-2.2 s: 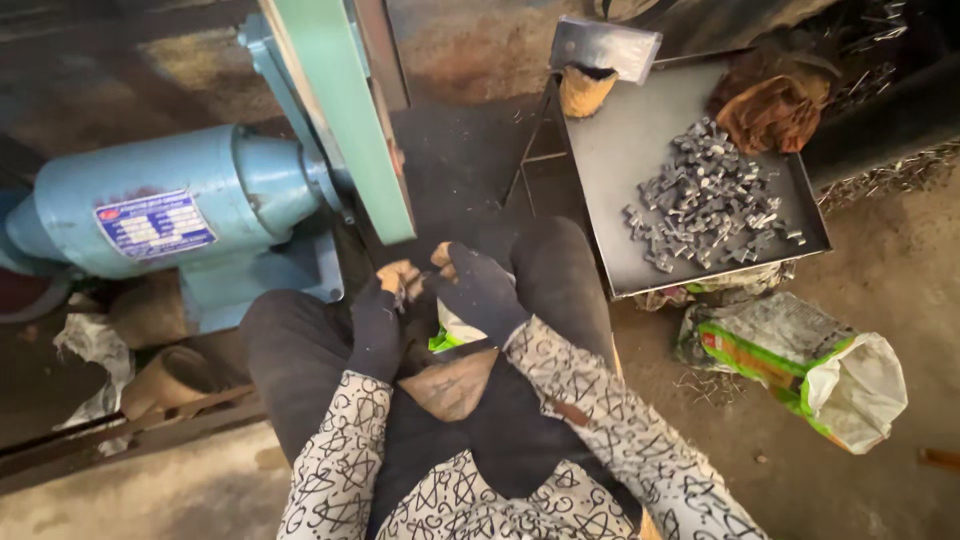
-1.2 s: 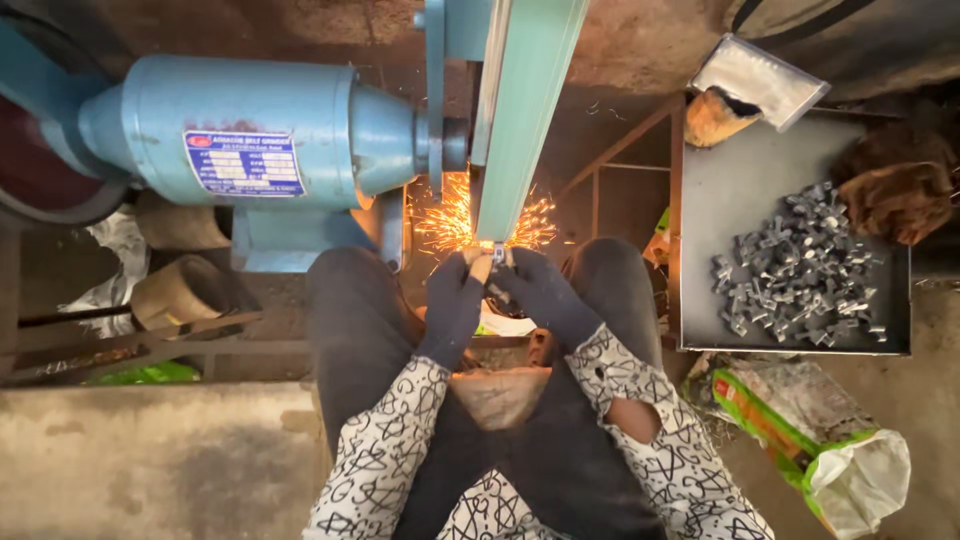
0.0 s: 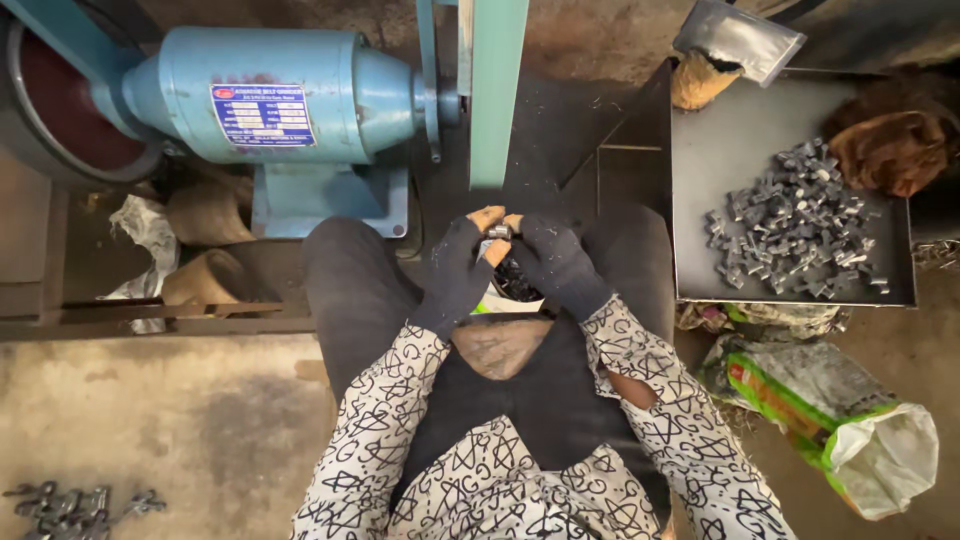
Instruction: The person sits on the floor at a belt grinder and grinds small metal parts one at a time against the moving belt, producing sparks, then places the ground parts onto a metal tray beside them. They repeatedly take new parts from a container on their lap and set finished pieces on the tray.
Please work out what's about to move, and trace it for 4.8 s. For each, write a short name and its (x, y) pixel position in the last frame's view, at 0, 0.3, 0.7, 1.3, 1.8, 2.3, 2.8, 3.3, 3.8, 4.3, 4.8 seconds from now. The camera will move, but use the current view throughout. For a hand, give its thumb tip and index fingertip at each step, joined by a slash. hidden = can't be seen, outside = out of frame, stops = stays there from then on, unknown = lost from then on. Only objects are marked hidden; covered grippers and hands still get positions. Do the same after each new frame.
small metal part: (499, 231) (497, 222) (494, 207) (509, 207) (505, 221) (503, 195) (513, 197) (506, 219) hidden hidden hidden
small metal part: hidden hidden hidden hidden hidden hidden hidden hidden hidden (513, 221) (482, 224)
left hand: (502, 244)/(497, 214) (493, 234)/(500, 220) (483, 210)/(490, 205) (487, 220)/(489, 212) (488, 228)/(488, 215) (482, 203)/(483, 208) (498, 212)/(495, 218) (495, 224)/(502, 208) (522, 278)/(513, 265) (494, 219)/(506, 217) (469, 216)/(480, 211)
right hand: (513, 245)/(506, 224) (502, 241)/(493, 229) (506, 211)/(499, 217) (514, 215)/(509, 213) (509, 231)/(509, 210) (501, 200)/(499, 203) (519, 197)/(510, 193) (528, 230)/(525, 207) (666, 212)/(700, 196) (540, 220)/(546, 200) (482, 240)/(476, 250)

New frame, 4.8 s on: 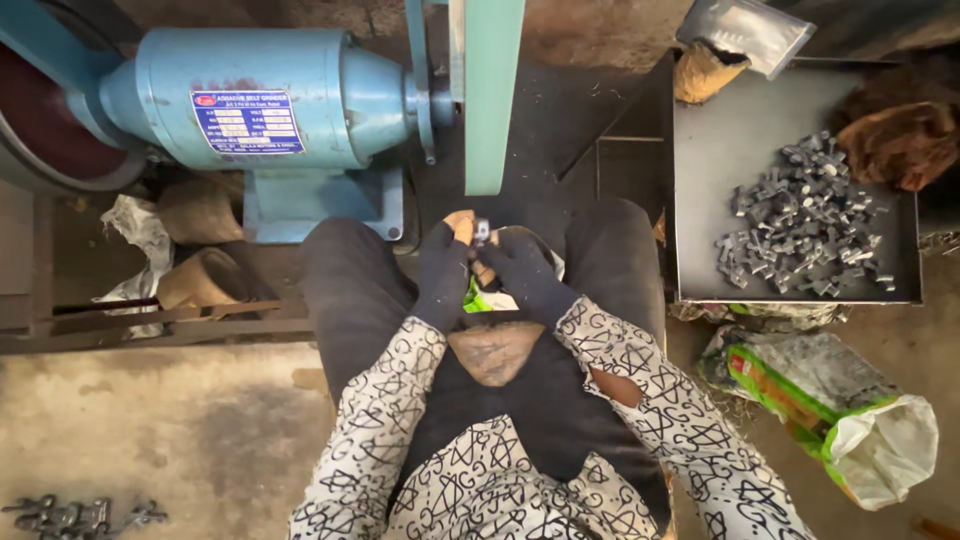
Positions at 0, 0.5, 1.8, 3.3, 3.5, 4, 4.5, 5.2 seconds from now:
small metal part: (482, 231) (487, 211) (487, 208) (498, 202) (506, 194) hidden hidden hidden
left hand: (468, 223)/(479, 216) (474, 216)/(483, 211) (477, 214)/(483, 211) (481, 214)/(476, 218) (485, 218)/(490, 219) (530, 287)/(522, 283) (525, 279)/(516, 269) (467, 224)/(475, 217)
right hand: (482, 248)/(476, 258) (485, 229)/(484, 235) (499, 212)/(494, 217) (500, 209)/(497, 214) (513, 200)/(508, 203) (704, 208)/(745, 193) (703, 202)/(726, 190) (492, 236)/(505, 227)

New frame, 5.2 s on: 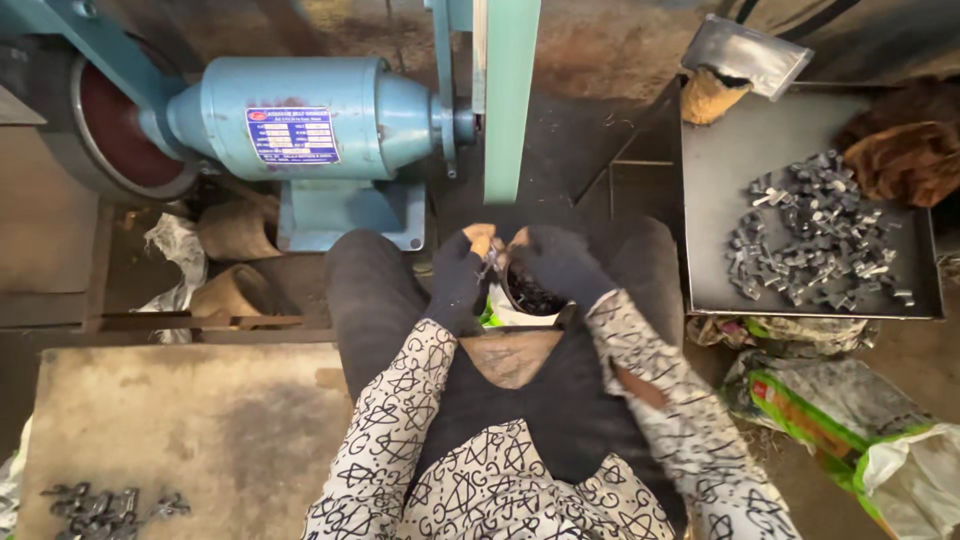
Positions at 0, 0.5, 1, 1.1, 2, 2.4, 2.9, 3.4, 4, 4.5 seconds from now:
small metal part: (497, 255) (495, 240) (503, 224) (503, 225) (516, 221) (503, 226) (521, 220) (516, 241) (516, 213) hidden
left hand: (487, 235)/(495, 229) (485, 231)/(487, 223) (489, 226)/(498, 229) (491, 226)/(498, 226) (501, 240)/(502, 227) (496, 228)/(503, 222) (505, 229)/(509, 228) (500, 235)/(506, 230) (497, 221)/(497, 227) (521, 252)/(525, 256)
right hand: (511, 247)/(524, 239) (494, 253)/(491, 262) (501, 237)/(500, 246) (500, 242)/(502, 242) (523, 234)/(519, 225) (513, 232)/(501, 241) (529, 227)/(525, 228) (526, 242)/(521, 226) (514, 218)/(514, 226) (587, 229)/(600, 205)

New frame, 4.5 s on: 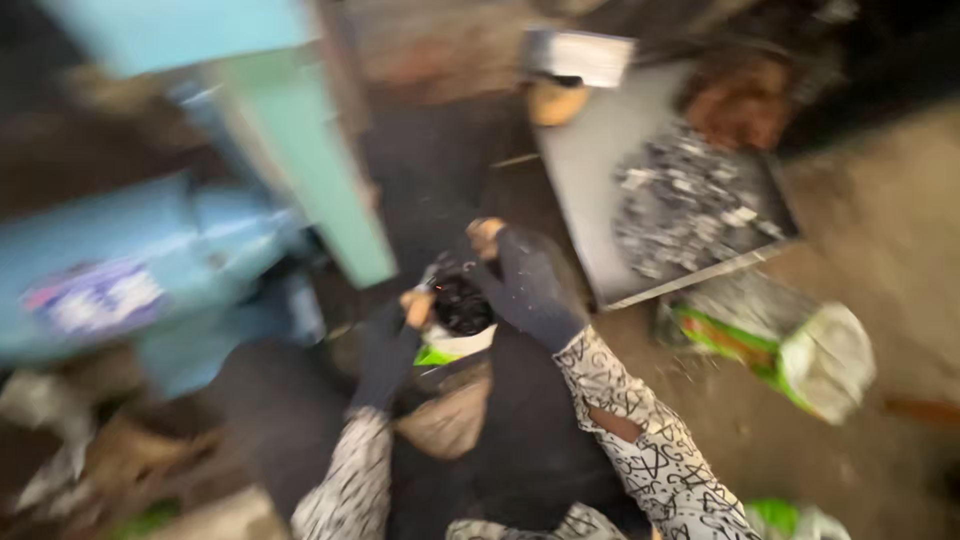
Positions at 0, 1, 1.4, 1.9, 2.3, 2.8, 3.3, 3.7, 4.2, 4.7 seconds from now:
small metal part: hidden hidden hidden hidden hidden (436, 307) (397, 312) (393, 286) (390, 289) (400, 280)
left hand: (426, 305)/(432, 303) (447, 360)/(435, 352) (408, 352)/(386, 333) (451, 347)/(440, 334) (473, 337)/(461, 319) (385, 286)/(408, 276) (371, 305)/(383, 297) (377, 296)/(385, 287) stops
right hand: (479, 273)/(484, 244) (708, 173)/(725, 166) (747, 194)/(784, 192) (654, 252)/(699, 229) (637, 254)/(665, 234) (425, 322)/(423, 293) (393, 333)/(391, 327) (391, 302)/(402, 306) (395, 308)/(403, 313) (405, 294)/(405, 296)

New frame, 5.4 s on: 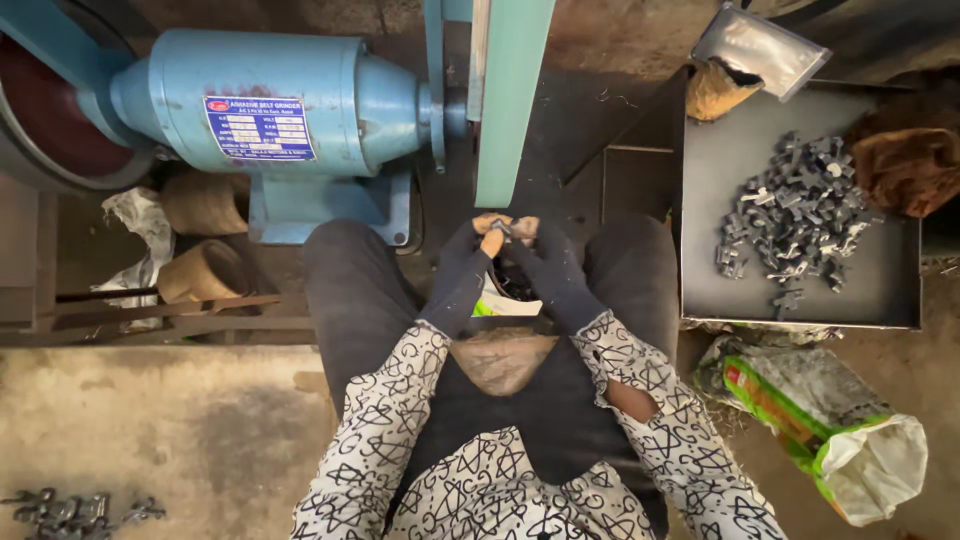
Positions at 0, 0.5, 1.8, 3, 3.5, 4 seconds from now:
left hand: (495, 238)/(503, 225) (488, 221)/(487, 231) (492, 224)/(493, 226) (540, 277)/(541, 271) (478, 234)/(487, 227) (485, 227)/(490, 225)
right hand: (508, 245)/(500, 237) (510, 227)/(506, 231) (508, 216)/(513, 223) (720, 176)/(729, 166) (496, 258)/(490, 264) (497, 238)/(493, 243)

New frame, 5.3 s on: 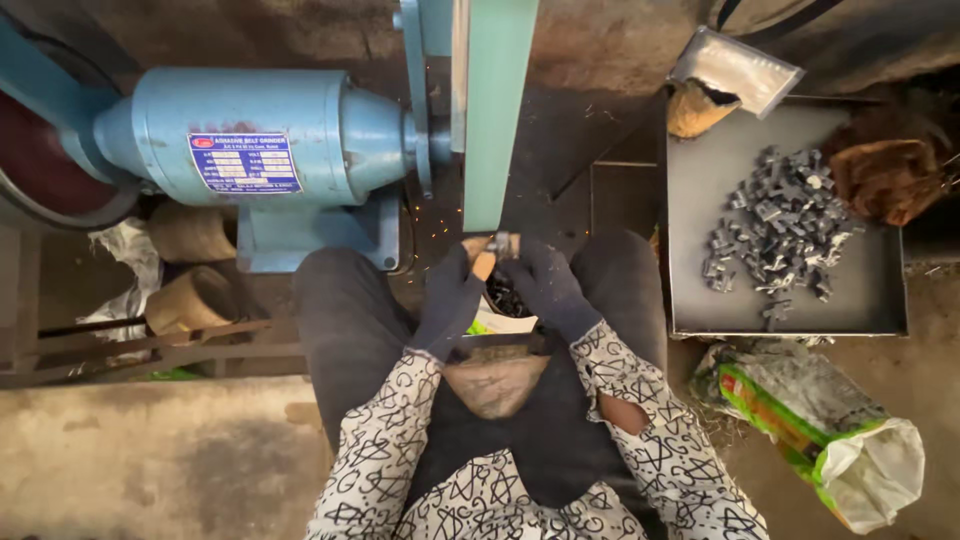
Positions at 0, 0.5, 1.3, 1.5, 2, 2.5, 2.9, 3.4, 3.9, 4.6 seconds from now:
small metal part: hidden hidden hidden hidden hidden hidden (521, 257) (477, 268) (485, 245) (498, 241)
left hand: (485, 260)/(485, 249) (473, 243)/(480, 250) (483, 263)/(485, 252) (477, 254)/(478, 241) (487, 249)/(491, 246) (526, 312)/(513, 296) (507, 269)/(521, 272) (467, 254)/(475, 246) (470, 249)/(477, 244) (481, 256)/(479, 250)
right hand: (505, 261)/(502, 245) (496, 250)/(493, 251) (506, 271)/(508, 262) (502, 255)/(496, 259) (512, 236)/(503, 235) (708, 234)/(730, 226) (540, 278)/(541, 263) (475, 281)/(469, 290) (479, 265)/(480, 275) (498, 254)/(496, 249)

